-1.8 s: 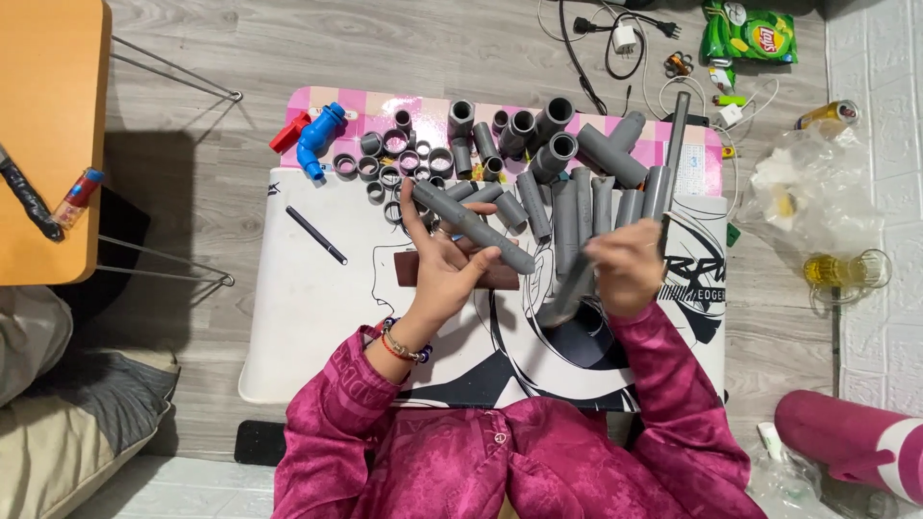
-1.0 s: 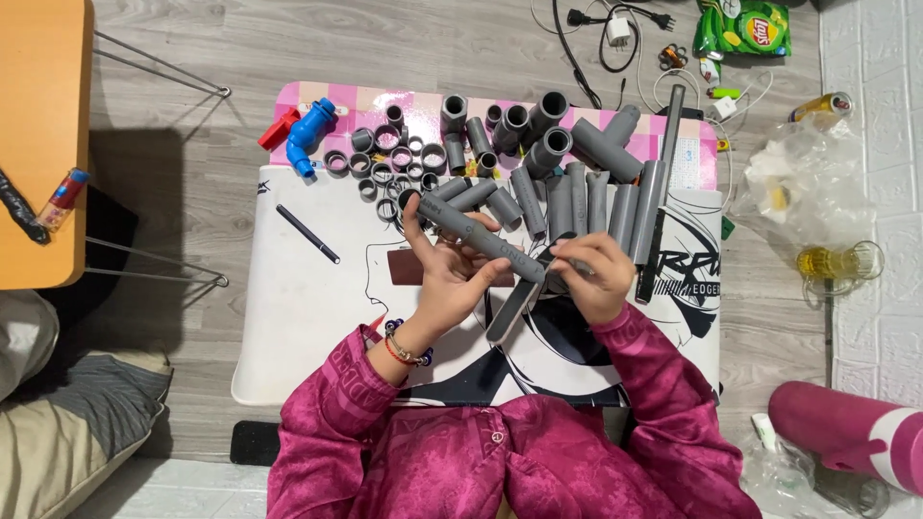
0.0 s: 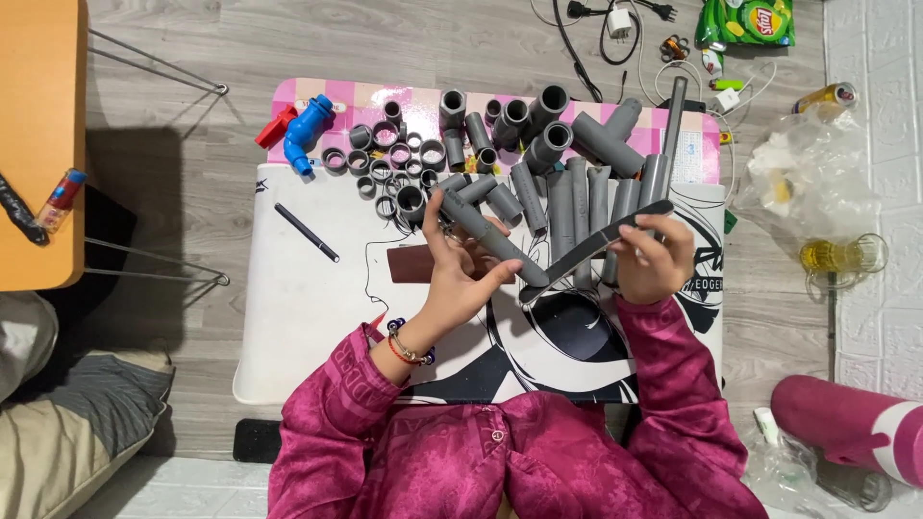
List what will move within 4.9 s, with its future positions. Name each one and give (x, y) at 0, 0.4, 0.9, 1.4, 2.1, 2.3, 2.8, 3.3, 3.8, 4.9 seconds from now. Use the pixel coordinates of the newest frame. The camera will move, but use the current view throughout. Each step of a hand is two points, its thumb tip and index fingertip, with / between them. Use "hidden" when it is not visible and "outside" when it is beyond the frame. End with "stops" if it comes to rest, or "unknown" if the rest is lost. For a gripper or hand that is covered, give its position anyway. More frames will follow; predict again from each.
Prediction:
gray PVC pipe: (493, 239) (494, 238) (496, 236) (497, 239) (489, 225) (480, 225) (493, 241) (492, 242) (496, 245) (501, 249)
long dark nail file: (594, 247) (749, 202) (578, 267) (571, 276) (636, 245) (574, 273) (546, 275) (565, 264) (559, 282) (593, 282)
left hand: (515, 262)/(433, 190) (511, 271)/(438, 182) (509, 259)/(444, 175) (512, 262)/(452, 181) (501, 253)/(438, 169) (494, 248)/(433, 177) (507, 261)/(478, 211) (506, 261)/(478, 214) (510, 261)/(478, 213) (510, 267)/(487, 214)
right hand: (611, 233)/(619, 224) (744, 195)/(745, 210) (572, 272)/(581, 237) (561, 283)/(576, 256) (637, 239)/(650, 222) (569, 280)/(578, 243) (538, 285)/(555, 246) (557, 272)/(579, 238) (554, 283)/(570, 254) (561, 304)/(584, 265)

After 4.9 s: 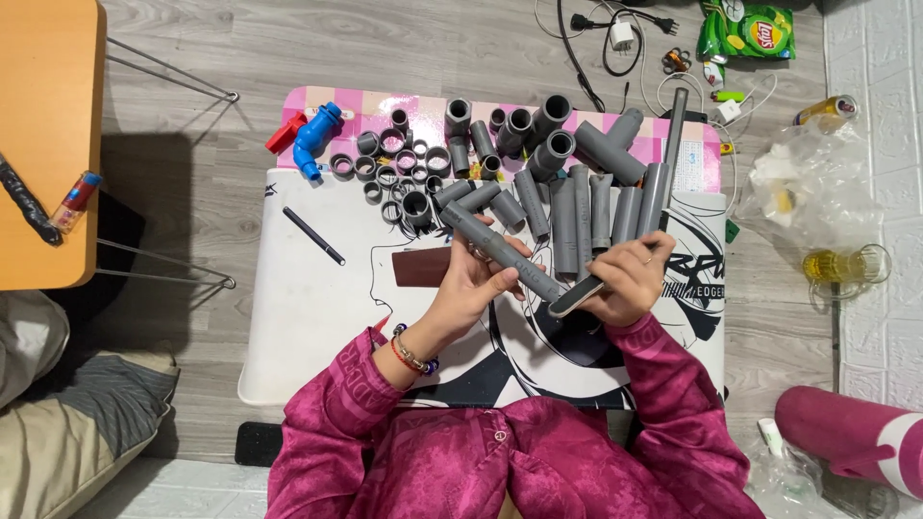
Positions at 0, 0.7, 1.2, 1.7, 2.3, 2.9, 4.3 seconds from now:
gray PVC pipe: (503, 252) (504, 251) (505, 254) (501, 254) (467, 216) (482, 228) (495, 233)
long dark nail file: (594, 285) (586, 283) (572, 295) (612, 261) (639, 240) (616, 245) (594, 243)
left hand: (513, 270)/(490, 218) (514, 267)/(493, 217) (516, 270)/(492, 221) (514, 273)/(490, 215) (476, 233)/(492, 220) (537, 286)/(506, 229) (512, 260)/(519, 244)
right hand: (563, 307)/(585, 269) (550, 308)/(574, 271) (530, 321)/(562, 284) (582, 275)/(601, 250) (634, 240)/(626, 230) (605, 252)/(604, 234) (591, 242)/(592, 232)

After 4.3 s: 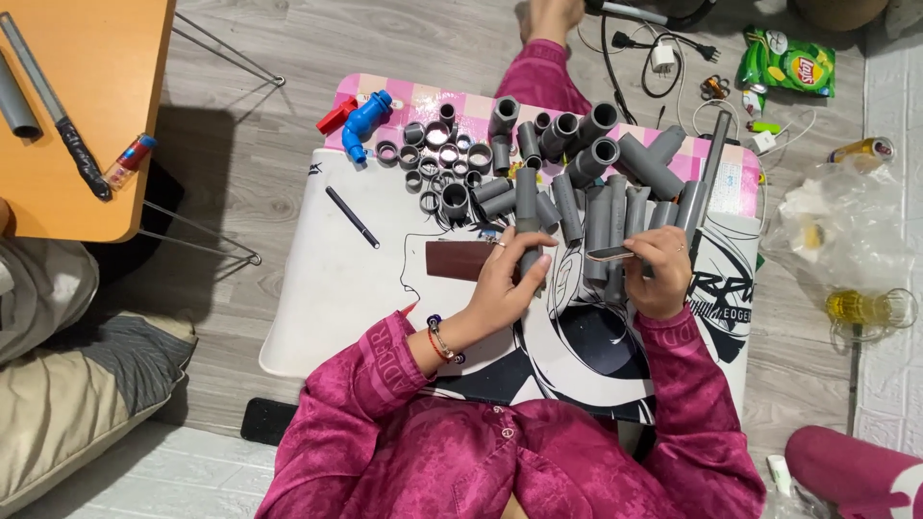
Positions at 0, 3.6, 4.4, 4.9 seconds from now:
gray PVC pipe: (529, 231) outside (520, 231) (522, 232)
long dark nail file: (625, 251) (880, 152) (584, 278) (579, 286)
left hand: (544, 259)/(552, 244) (319, 20)/(337, 4) (522, 248)/(495, 178) (523, 258)/(518, 199)
right hand: (622, 249)/(623, 241) (875, 156)/(907, 137) (574, 291)/(560, 284) (572, 281)/(574, 276)

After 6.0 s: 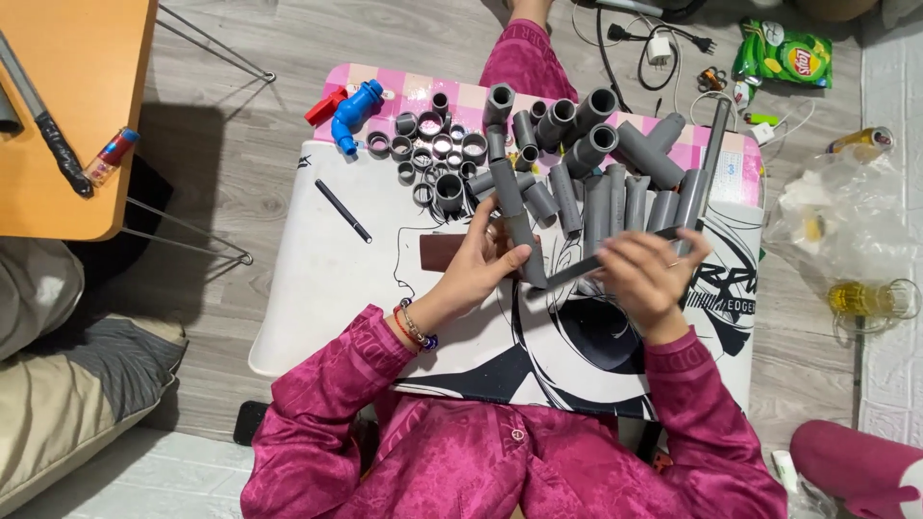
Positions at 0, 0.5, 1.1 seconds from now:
left hand: (525, 251)/(503, 192) (526, 249)/(504, 191) (511, 236)/(497, 187)

